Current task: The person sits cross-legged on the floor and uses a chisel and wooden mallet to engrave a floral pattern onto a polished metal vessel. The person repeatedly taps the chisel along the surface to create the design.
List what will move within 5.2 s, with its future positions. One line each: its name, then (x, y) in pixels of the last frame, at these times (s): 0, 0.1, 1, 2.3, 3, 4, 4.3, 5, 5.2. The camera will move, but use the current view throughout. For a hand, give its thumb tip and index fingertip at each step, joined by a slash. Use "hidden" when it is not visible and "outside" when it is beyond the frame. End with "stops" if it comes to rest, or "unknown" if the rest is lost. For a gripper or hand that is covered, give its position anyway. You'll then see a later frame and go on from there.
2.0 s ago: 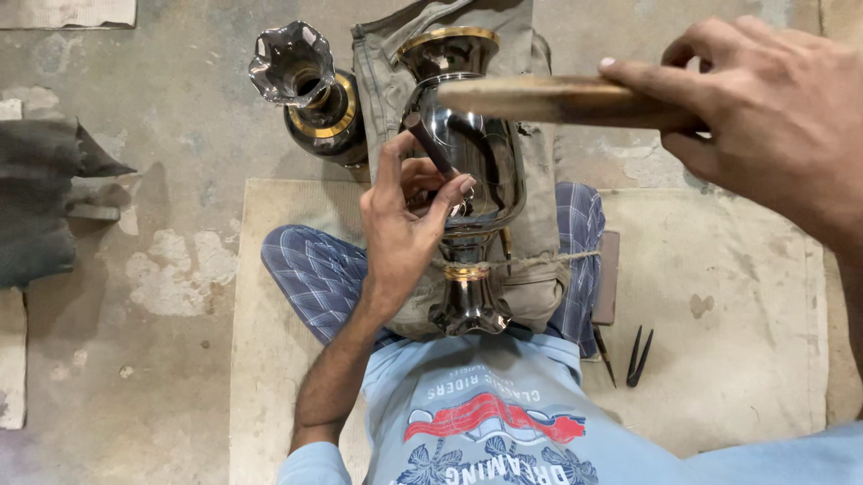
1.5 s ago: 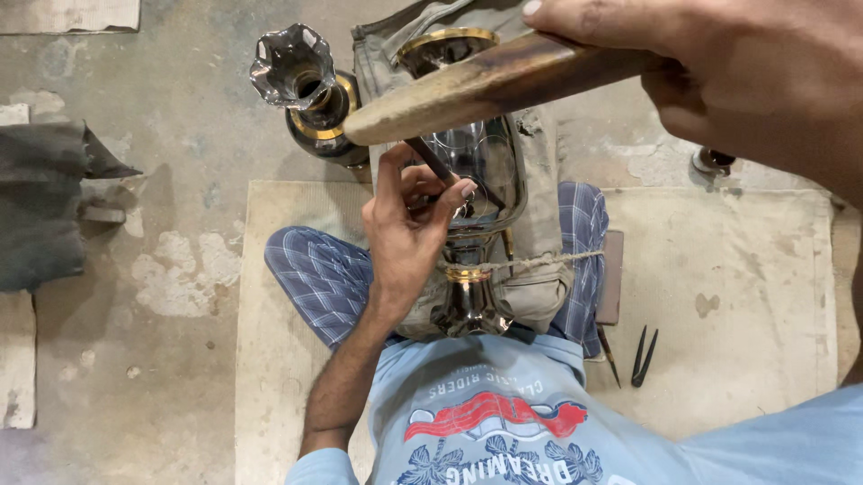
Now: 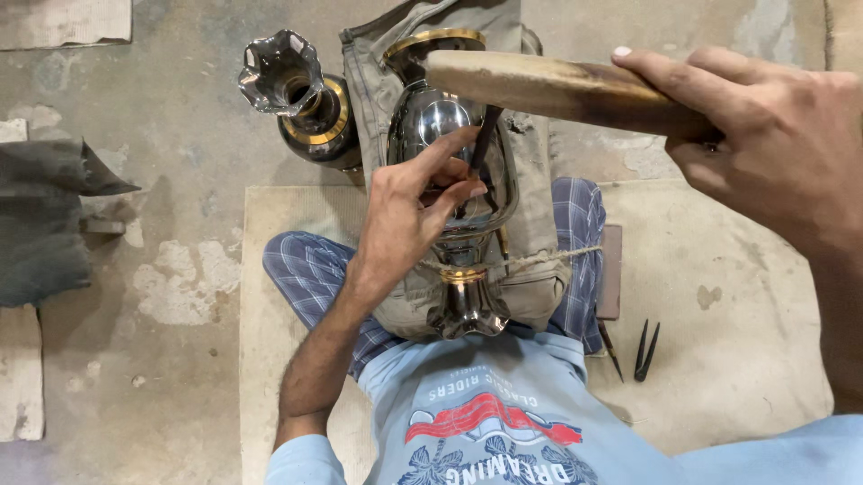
dark metal chisel: (481, 148) (484, 147) (518, 180) (504, 204) (517, 170) (451, 99) (454, 97) stops
wooden mallet stick: (627, 98) (636, 68) (639, 163) (752, 218) (586, 185) (590, 120) (638, 19) (635, 12) (629, 16)
left hand: (476, 187)/(475, 126) (475, 188)/(477, 128) (489, 212)/(522, 159) (471, 217)/(514, 180) (487, 199)/(526, 145) (469, 138)/(446, 77) (471, 138)/(450, 75) stops
right hand: (673, 132)/(636, 50) (670, 130)/(655, 41) (660, 187)/(670, 147) (667, 203)/(689, 162) (622, 235)/(614, 170) (614, 165)/(608, 98) (655, 73)/outside (683, 49)/outside (670, 52)/outside

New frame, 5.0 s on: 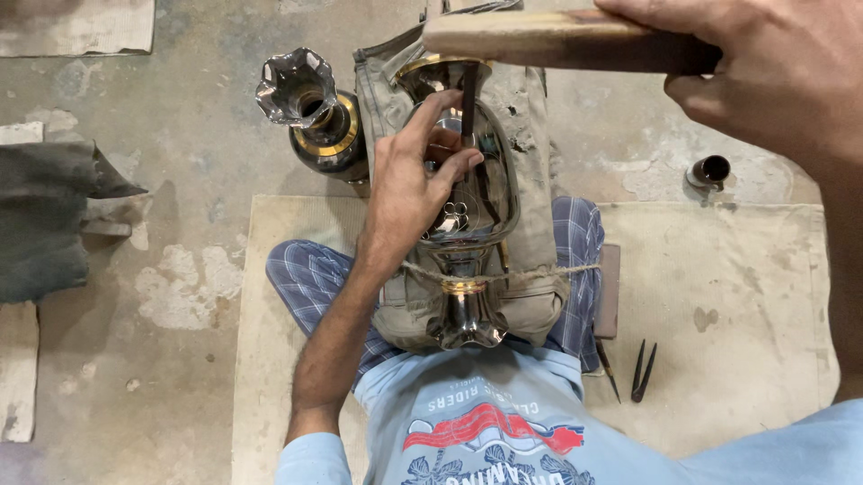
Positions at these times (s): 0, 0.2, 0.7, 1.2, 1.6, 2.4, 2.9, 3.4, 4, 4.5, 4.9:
dark metal chisel: (468, 115) (466, 116) (464, 115) (464, 119) (464, 122) (464, 125) (460, 130) (460, 132) (462, 137) (464, 137) (311, 148)
wooden mallet stick: (634, 43) (628, 47) (624, 41) (643, 29) (655, 28) (607, 52) (605, 53) (603, 51) (630, 49) (633, 59) (613, 127)
left hand: (478, 155)/(462, 96) (478, 155)/(460, 98) (480, 155)/(458, 100) (481, 158)/(459, 102) (478, 158)/(461, 105) (474, 160)/(458, 107) (474, 163)/(454, 113) (473, 166)/(451, 112) (474, 169)/(454, 119) (482, 178)/(460, 134) (339, 155)/(318, 138)
right hand: (679, 79)/(644, 1) (667, 81)/(623, 5) (663, 74)/outside (664, 72)/(663, 6) (655, 66)/outside (648, 82)/(598, 7) (647, 79)/(599, 8) (646, 83)/(604, 9) (652, 88)/(619, 9) (669, 84)/(636, 3) (594, 186)/(594, 134)

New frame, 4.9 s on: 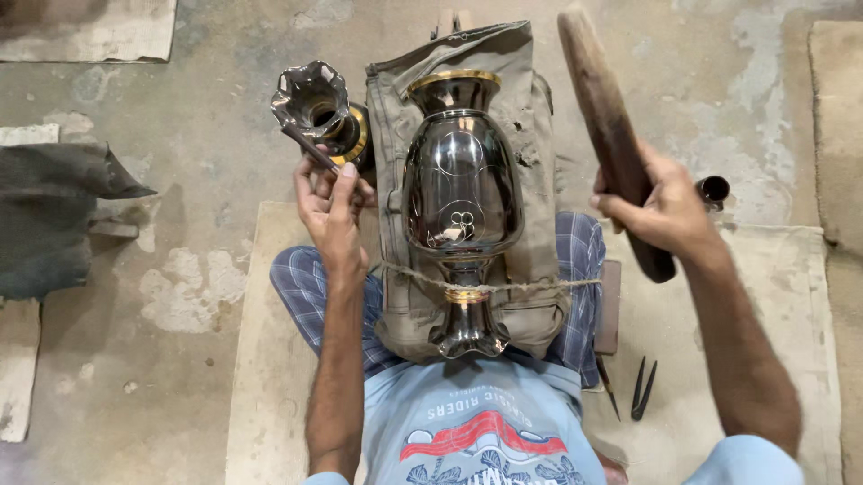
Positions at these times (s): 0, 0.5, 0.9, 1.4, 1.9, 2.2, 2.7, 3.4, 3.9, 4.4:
dark metal chisel: (321, 156) (385, 190) (376, 179) (365, 165) (441, 157) (455, 159) (461, 164) (465, 167) (471, 178) (465, 192)
wooden mallet stick: (615, 145) (550, 183) (559, 174) (644, 208) (609, 154) (608, 154) (630, 164) (609, 125) (617, 136) (603, 145)
left hand: (348, 164)/(328, 147) (363, 145)/(386, 163) (373, 137)/(373, 139) (373, 173)/(379, 160) (452, 197)/(434, 137) (459, 192)/(451, 138) (464, 198)/(457, 143) (465, 200)/(460, 147) (460, 206)/(467, 158) (453, 214)/(459, 170)
right hand: (596, 202)/(597, 152) (513, 218)/(520, 189) (516, 227)/(531, 187) (557, 242)/(576, 232) (610, 228)/(624, 173) (620, 211)/(633, 143) (646, 202)/(622, 139) (655, 157)/(608, 69) (655, 158)/(621, 94) (637, 162)/(612, 99)

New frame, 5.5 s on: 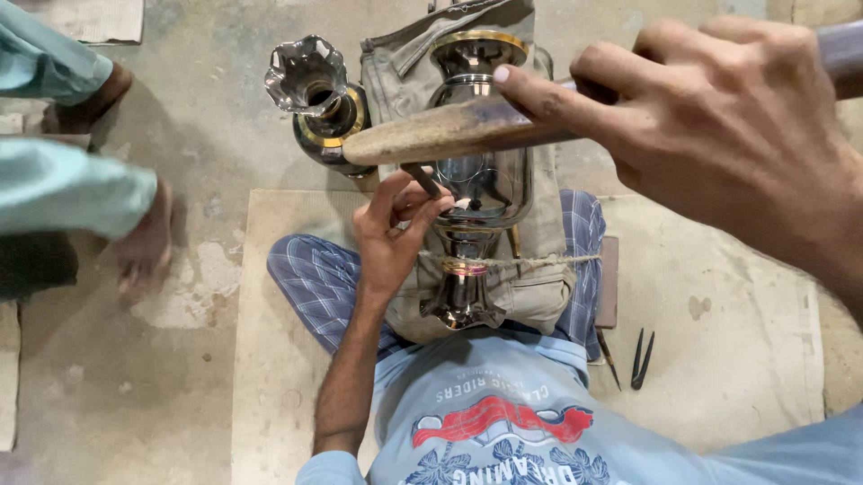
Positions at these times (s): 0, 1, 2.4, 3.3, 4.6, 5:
dark metal chisel: (426, 182) (413, 180) (429, 157) (428, 165) (432, 181) (436, 181)
wooden mallet stick: (587, 110) (591, 106) (561, 34) (549, 32) (567, 92) (595, 110)
left hand: (444, 202)/(424, 168) (440, 197)/(414, 166) (452, 187)/(428, 142) (452, 190)/(421, 150) (454, 201)/(427, 163) (456, 199)/(437, 163)
right hand: (595, 108)/(515, 64) (618, 102)/(529, 68) (605, 74)/(565, 5) (601, 71)/outside (601, 101)/(515, 49) (623, 102)/(552, 48)

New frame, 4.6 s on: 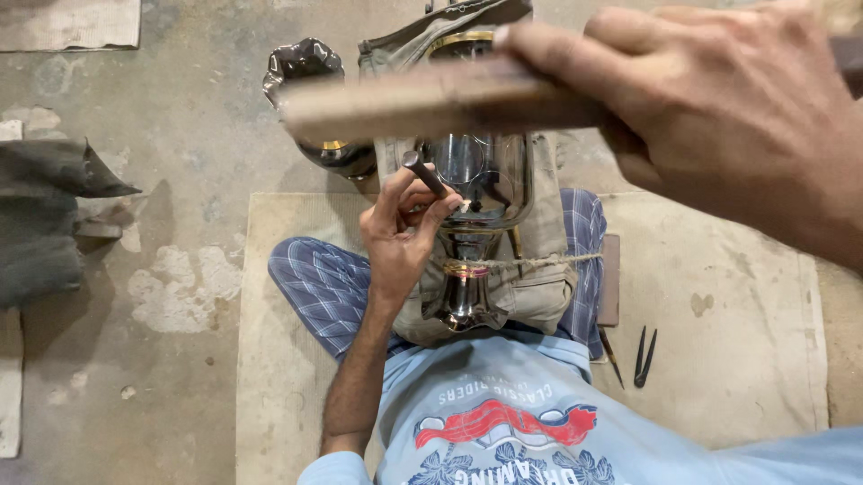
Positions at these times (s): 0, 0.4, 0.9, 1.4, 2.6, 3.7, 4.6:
dark metal chisel: (431, 182) (436, 182) (444, 184) (453, 186) hidden (525, 204) (535, 222)
wooden mallet stick: (566, 92) (595, 109) (606, 107) (623, 132) (649, 222) (619, 195) (663, 257)
left hand: (454, 202)/(427, 164) (457, 199)/(437, 164) (455, 201)/(441, 161) (455, 205)/(445, 168) (431, 194)/(449, 172) (504, 227)/(540, 183) (499, 229)/(550, 205)
right hand: (601, 100)/(513, 50) (622, 101)/(551, 48) (637, 117)/(584, 41) (643, 129)/(597, 93) (636, 217)/(650, 206) (564, 234)/(581, 226) (599, 250)/(623, 243)

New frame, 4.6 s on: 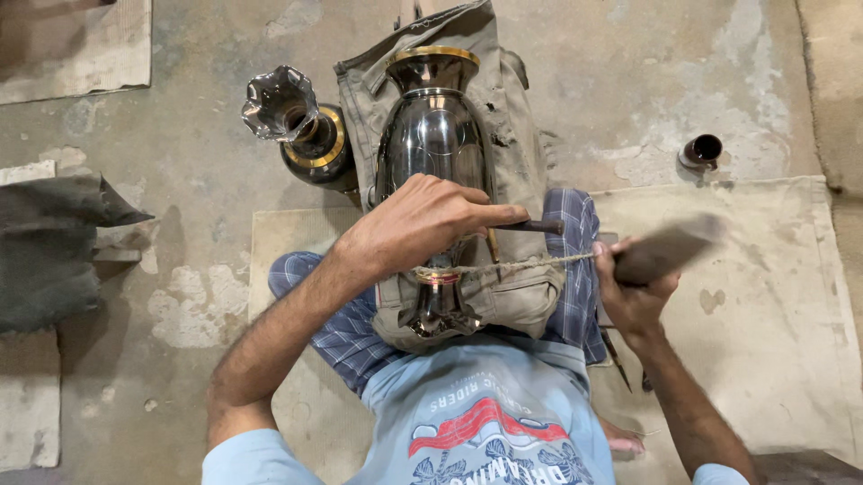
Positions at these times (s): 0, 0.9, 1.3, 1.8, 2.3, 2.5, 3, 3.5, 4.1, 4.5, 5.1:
dark metal chisel: (515, 225) (503, 174) (505, 176) (461, 146) (428, 156) (429, 158) (476, 154) (512, 166) (518, 211) (518, 224) (517, 213)
wooden mallet stick: (661, 253) (554, 197) (641, 164) (644, 54) (555, 75) (573, 34) (569, 117) (597, 205) (560, 245) (632, 291) (610, 262)
left hand: (480, 234)/(529, 208) (476, 198)/(513, 153) (476, 201)/(510, 159) (459, 186)/(453, 131) (452, 186)/(420, 141) (451, 187)/(419, 141) (465, 192)/(472, 139) (479, 196)/(514, 152) (484, 220)/(531, 196) (482, 227)/(528, 210) (477, 211)/(523, 193)
right hand: (594, 249)/(619, 241) (577, 235)/(581, 212) (606, 207)/(621, 195) (620, 131)/(636, 89) (624, 88)/(597, 46) (602, 87)/(596, 45) (609, 151)/(618, 118) (584, 247)/(605, 227) (550, 300)/(572, 262) (554, 293)/(573, 282) (572, 284)/(596, 268)

